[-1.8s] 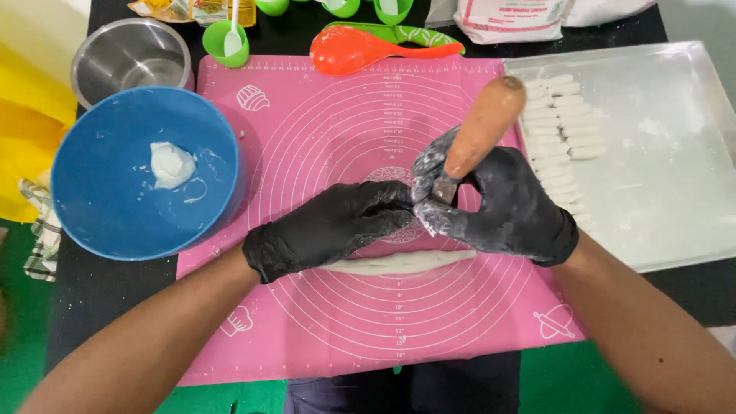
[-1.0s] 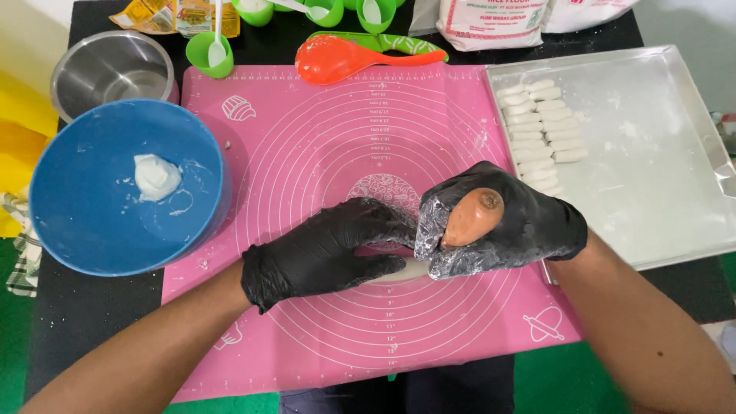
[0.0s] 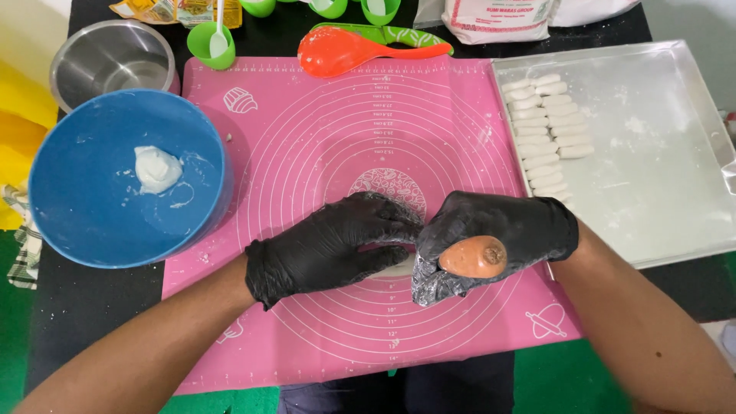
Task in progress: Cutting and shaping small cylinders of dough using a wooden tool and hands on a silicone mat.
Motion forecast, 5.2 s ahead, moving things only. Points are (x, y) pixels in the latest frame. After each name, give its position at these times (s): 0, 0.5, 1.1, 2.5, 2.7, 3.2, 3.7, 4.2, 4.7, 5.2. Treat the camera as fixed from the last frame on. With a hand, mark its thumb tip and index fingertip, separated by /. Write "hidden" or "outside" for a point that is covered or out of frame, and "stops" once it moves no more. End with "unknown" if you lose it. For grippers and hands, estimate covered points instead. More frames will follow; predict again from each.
wooden-handled metal scraper: (458, 260) (461, 262) (457, 253) (459, 254) (471, 238) (460, 208) (447, 241) (436, 251) (425, 260) (427, 277)
left hand: (413, 253)/(436, 243) (416, 258)/(435, 251) (411, 250)/(426, 241) (411, 254)/(430, 232) (399, 243)/(420, 215) (405, 245)/(421, 220) (403, 241)/(424, 223) (401, 241)/(421, 225) (404, 248)/(423, 231) (399, 227)/(416, 217)
right hand: (447, 315)/(428, 290) (442, 309)/(439, 296) (446, 297)/(428, 289) (444, 272)/(459, 272) (460, 234)/(465, 238) (466, 217)/(443, 226) (426, 301)/(407, 265) (424, 289)/(390, 266) (419, 290)/(383, 264) (424, 293)/(409, 280)

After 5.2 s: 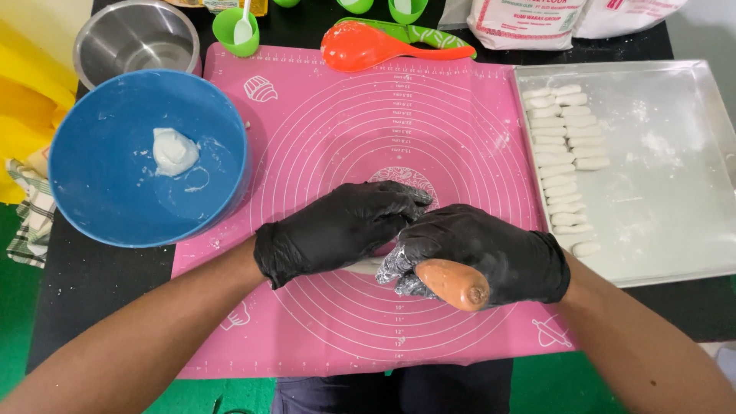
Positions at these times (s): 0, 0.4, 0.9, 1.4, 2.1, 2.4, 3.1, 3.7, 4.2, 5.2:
wooden-handled metal scraper: (437, 277) (446, 255) (434, 262) (419, 266) (435, 259) (435, 244) (409, 273) (406, 277) (400, 269) (498, 131)
left hand: (412, 225)/(429, 217) (408, 217)/(424, 211) (399, 215)/(423, 197) (400, 215)/(423, 201) (400, 202)/(419, 190) (390, 200)/(414, 188) (397, 205)/(418, 185) (401, 208)/(424, 188) (399, 202)/(420, 182) (411, 191)/(403, 206)
right hand: (433, 293)/(418, 279) (427, 216)/(410, 226) (421, 228)/(383, 261) (400, 271)/(367, 271) (399, 283)/(380, 248) (393, 286)/(375, 241) (395, 298)/(385, 261) (401, 310)/(382, 264) (390, 310)/(368, 258) (476, 150)/(470, 133)

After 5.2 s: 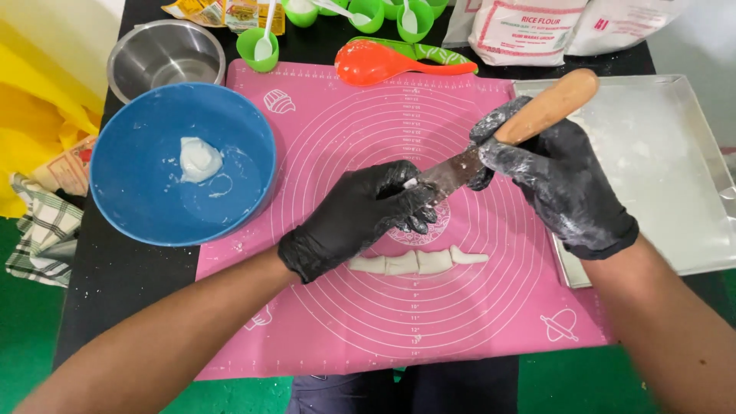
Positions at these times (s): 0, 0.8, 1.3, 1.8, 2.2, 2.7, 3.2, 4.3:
wooden-handled metal scraper: (508, 136) (491, 153) (479, 182) (477, 172) (472, 194) (476, 215) outside outside
small tapered white dough piece: (468, 256) (468, 256) (468, 256) (468, 256) (473, 267) (489, 289) (547, 11) outside
left hand: (429, 192)/(421, 206) (424, 222)/(433, 210) (428, 224)/(434, 211) (429, 224)/(436, 210) (427, 220)/(434, 212) (425, 224)/(430, 209) outside outside
right hand: (489, 153)/(482, 138) (491, 172)/(483, 150) (479, 204)/(471, 191) (476, 191)/(474, 180) (479, 216)/(469, 207) (481, 233)/(473, 221) outside outside

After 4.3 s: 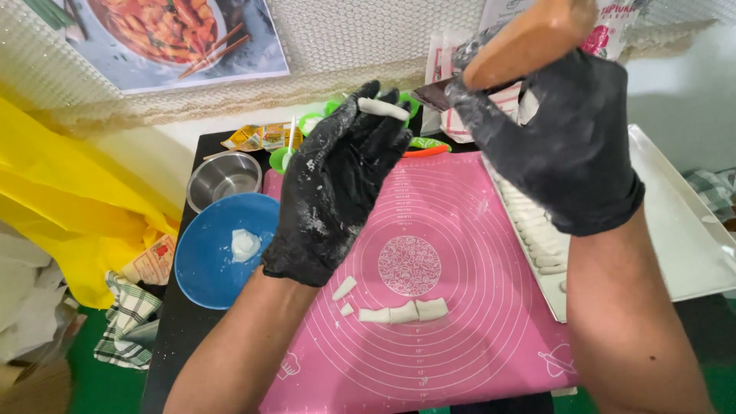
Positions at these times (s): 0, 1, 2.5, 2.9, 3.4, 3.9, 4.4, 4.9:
wooden-handled metal scraper: (495, 64) (471, 196) stops
small tapered white dough piece: (383, 109) (393, 123) (405, 119) (416, 129) (415, 123) (402, 128) stops
left hand: (347, 116)/(372, 87) (368, 125)/(388, 77) (400, 137)/(397, 87) (397, 140)/(401, 116) (393, 140)/(397, 111) (410, 146)/(397, 115) (413, 145)/(398, 123) (412, 149)/(399, 114)
right hand: (461, 89)/(486, 61) (480, 155)/(468, 141) (446, 136)/(494, 113) (452, 129)/(469, 132) (452, 124)/(471, 95) (434, 118)/(458, 104) (431, 132)/(447, 110) (431, 139)/(446, 101)

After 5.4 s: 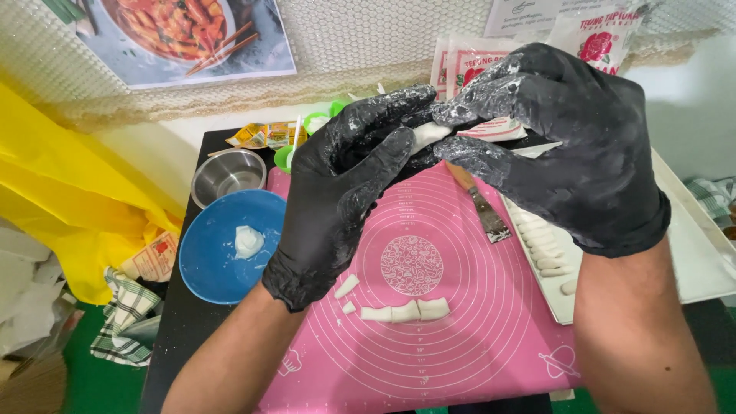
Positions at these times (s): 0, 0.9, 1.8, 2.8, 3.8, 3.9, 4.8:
small tapered white dough piece: (427, 136) (438, 143) (451, 157) (419, 138) (427, 168) (429, 169) (441, 148)
left hand: (414, 145)/(419, 101) (427, 161)/(424, 90) (431, 162)/(427, 89) (419, 151)/(415, 119) (431, 173)/(431, 157) (432, 174)/(435, 158) (421, 152)/(430, 94)
right hand: (449, 142)/(490, 101) (443, 158)/(455, 169) (443, 188)/(445, 166) (440, 148)/(456, 115) (463, 164)/(473, 134) (463, 158)/(478, 131) (445, 169)/(473, 106)

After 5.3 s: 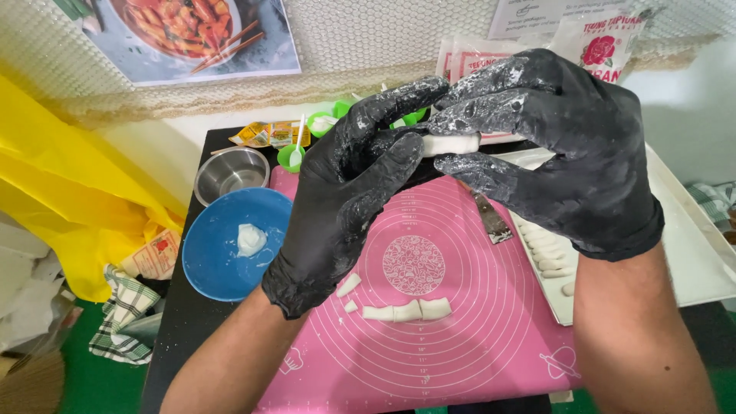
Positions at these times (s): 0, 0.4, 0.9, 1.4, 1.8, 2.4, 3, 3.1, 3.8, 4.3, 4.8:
small tapered white dough piece: (450, 144) (456, 148) (461, 157) (456, 159) (452, 156) (448, 160) (437, 160) (435, 160) (440, 162) (446, 151) (448, 151)
left hand: (418, 143)/(429, 91) (421, 147)/(435, 89) (433, 156)/(443, 96) (438, 158)/(443, 97) (431, 155)/(442, 104) (428, 155)/(439, 107) (437, 166)/(441, 112) (437, 164)/(437, 110) (440, 167)/(444, 112) (427, 151)/(437, 109) (429, 153)/(438, 106)
right hand: (458, 163)/(489, 121) (447, 161)/(479, 130) (458, 183)/(488, 139) (465, 196)/(464, 190) (461, 175)/(474, 145) (483, 187)/(493, 133) (484, 156)/(471, 137) (484, 165)/(472, 153) (476, 193)/(485, 131) (457, 167)/(477, 126) (451, 168)/(461, 173)

